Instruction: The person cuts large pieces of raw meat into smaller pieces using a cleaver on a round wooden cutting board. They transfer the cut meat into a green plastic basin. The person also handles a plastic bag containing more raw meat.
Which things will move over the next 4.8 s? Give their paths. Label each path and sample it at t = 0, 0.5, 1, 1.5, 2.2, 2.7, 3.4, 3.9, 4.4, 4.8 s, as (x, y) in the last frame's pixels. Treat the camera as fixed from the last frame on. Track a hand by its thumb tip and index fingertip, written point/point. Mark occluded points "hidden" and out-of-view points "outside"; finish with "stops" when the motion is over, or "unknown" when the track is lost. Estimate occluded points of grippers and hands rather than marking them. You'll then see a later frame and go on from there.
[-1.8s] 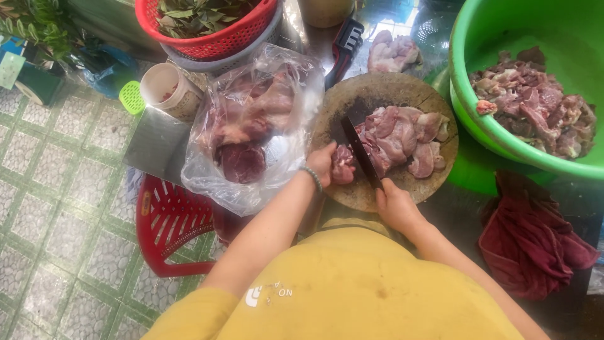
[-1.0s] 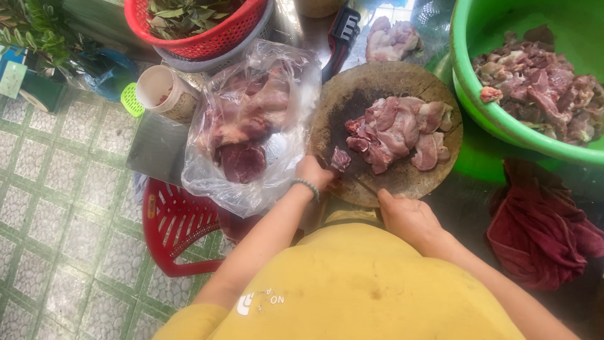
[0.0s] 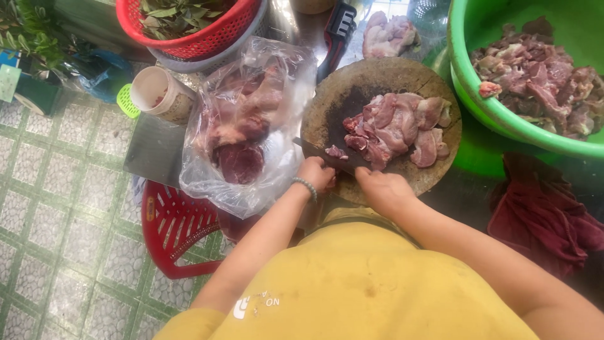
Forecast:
dark cleaver: (327, 157) (376, 175) (370, 152) (360, 180) (330, 162) (347, 175) (366, 154) (368, 149) (362, 155) (343, 132)
small pink meat piece: (335, 154) (337, 171) (336, 157) (338, 159) (337, 158) (334, 161) (335, 151) (350, 144) (344, 141) (344, 147)
left hand: (332, 169)/(331, 174) (330, 169)/(331, 175) (332, 170)/(328, 150) (336, 171)/(331, 175) (336, 175)/(331, 172) (336, 175)/(326, 172) (333, 157)/(334, 150) (348, 143)/(344, 143) (347, 142)/(339, 143) (347, 144)/(338, 145)
right hand: (371, 189)/(367, 179) (412, 206)/(413, 201) (396, 193)/(399, 187) (392, 214)/(396, 211) (366, 200)/(363, 188) (377, 213)/(377, 203) (389, 195)/(395, 193) (388, 193)/(392, 193) (383, 195)/(386, 194) (361, 170)/(364, 168)

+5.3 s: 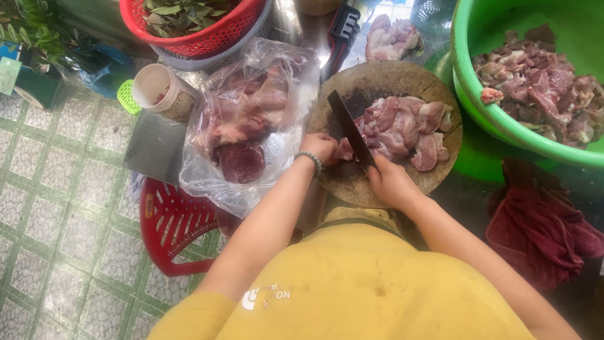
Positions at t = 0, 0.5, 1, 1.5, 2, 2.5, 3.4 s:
dark cleaver: (350, 129) (360, 167) (341, 135) (450, 123) (396, 145) (498, 83) outside
pile of pink meat slices: (402, 130) (402, 130) (402, 130) (397, 131) (375, 130) (464, 34) (568, 67)
left hand: (341, 149)/(336, 146) (341, 147)/(338, 149) (349, 168)/(347, 167) (373, 151)/(340, 107) (380, 145)/(355, 98) (484, 77)/outside (538, 63)/(542, 60)
right hand: (370, 168)/(372, 165) (386, 206)/(389, 204) (364, 170)/(363, 165) (458, 163)/(460, 161) (394, 178)/(395, 183) (484, 137)/(482, 138) outside

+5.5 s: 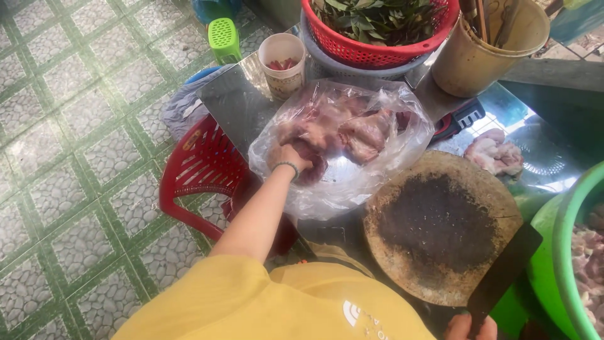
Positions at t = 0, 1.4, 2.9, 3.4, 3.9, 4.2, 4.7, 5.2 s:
dark cleaver: (505, 269) (458, 267) (413, 190) (417, 196) (429, 267) (423, 248) (419, 249) (411, 193)
dark red meat chunk: (307, 162) (420, 238) (387, 216) (386, 216) (396, 223) (395, 218) (386, 220) (381, 214)
left hand: (313, 165)/(290, 148) (423, 231)/(409, 215) (404, 238)/(407, 215) (401, 240)/(407, 220) (407, 238)/(408, 210) (405, 235)/(411, 208) (397, 216)/(401, 201) (400, 230)/(403, 211)
right hand: (472, 314)/(475, 314) (441, 314)/(444, 318) (415, 239)/(420, 231) (422, 245)/(426, 227) (428, 325)/(431, 320) (428, 311)/(429, 294) (425, 308)/(426, 291) (414, 238)/(418, 229)

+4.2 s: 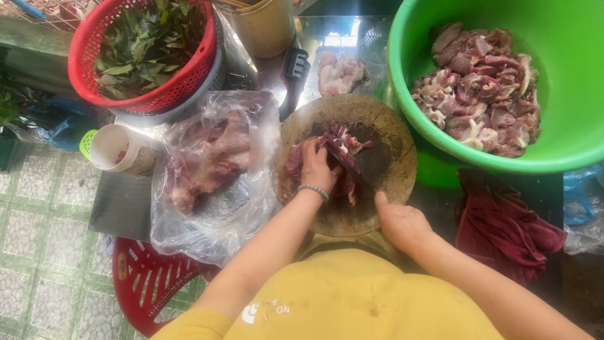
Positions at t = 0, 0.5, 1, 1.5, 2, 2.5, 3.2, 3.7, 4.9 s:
dark cleaver: (357, 170) (356, 172) (322, 132) (331, 127) (349, 170) (327, 141) (346, 162) (349, 166) (362, 178)
left hand: (339, 169)/(328, 145) (329, 157)/(324, 142) (337, 167)/(329, 149) (339, 171)/(333, 153) (336, 166)/(325, 145) (337, 167)/(328, 152) (336, 170)/(328, 153) (332, 178)/(326, 161) (330, 173)/(328, 156)
right hand: (390, 216)/(384, 203) (387, 215)/(381, 201) (348, 167)/(347, 157) (352, 162)/(352, 144) (382, 214)/(377, 202) (354, 185)/(352, 169) (379, 208)/(376, 194) (379, 214)/(374, 196) (389, 228)/(386, 210)

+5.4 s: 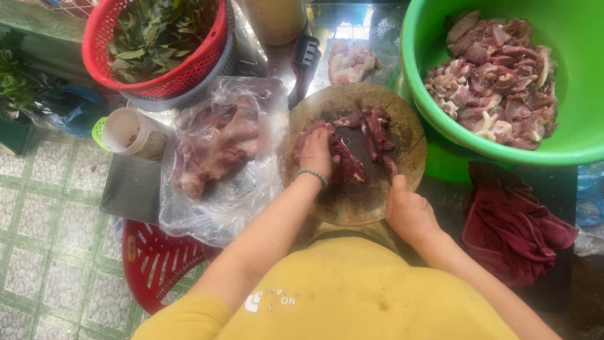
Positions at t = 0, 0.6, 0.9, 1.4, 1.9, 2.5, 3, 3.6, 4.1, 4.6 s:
dark cleaver: (374, 142) (326, 124) (353, 156) (349, 148) (389, 151) (353, 141) (378, 121) (343, 160) (347, 171) (335, 158)
dark red meat chunk: (330, 154) (321, 149) (323, 155) (327, 153) (334, 156) (336, 150) (341, 158) (329, 159) (330, 175) (329, 182)
dark red meat slices: (377, 132) (376, 135) (376, 135) (376, 135) (382, 129) (380, 128) (392, 122) (384, 133) stops
left hand: (337, 158)/(331, 135) (334, 161)/(329, 145) (337, 162)/(332, 143) (337, 159)/(330, 142) (336, 158)/(330, 138) (332, 147)/(314, 111) (337, 151)/(332, 138) (326, 146)/(314, 146) (337, 162)/(326, 163) (331, 164)/(333, 164)
right hand: (392, 193)/(398, 184) (350, 163)/(350, 154) (379, 205)/(375, 183) (375, 196)/(372, 177) (400, 203)/(408, 197) (376, 178)/(375, 168) (389, 160)/(401, 141) (366, 199)/(366, 174) (378, 218)/(372, 189) (376, 199)/(365, 172)

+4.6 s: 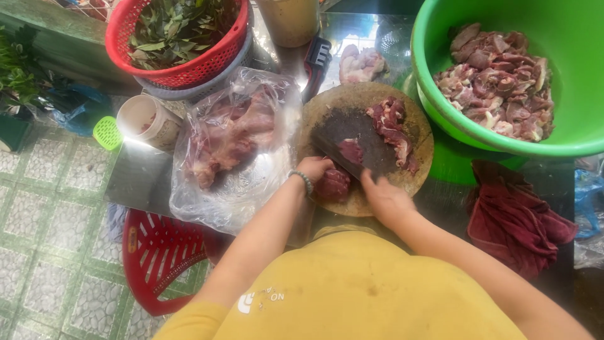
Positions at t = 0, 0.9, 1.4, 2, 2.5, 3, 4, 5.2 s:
dark cleaver: (338, 157) (378, 150) (356, 168) (360, 161) (381, 176) (362, 168) (386, 190) (381, 191)
dark red meat chunk: (331, 182) (355, 180) (355, 188) (360, 190) (317, 161) (347, 175) (316, 159) (319, 158)
left hand: (334, 165)/(335, 166) (352, 173)/(357, 171) (352, 177)/(344, 174) (360, 187)/(361, 182) (314, 150)/(321, 147) (344, 167)/(334, 166) (322, 147)/(323, 144) (319, 142)/(319, 145)
right hand: (378, 196)/(367, 171) (397, 191)/(397, 176) (392, 210)/(384, 188) (392, 201)/(387, 188) (413, 219)/(410, 202) (392, 204)/(388, 188) (416, 236)/(416, 231) (408, 238)/(409, 225)

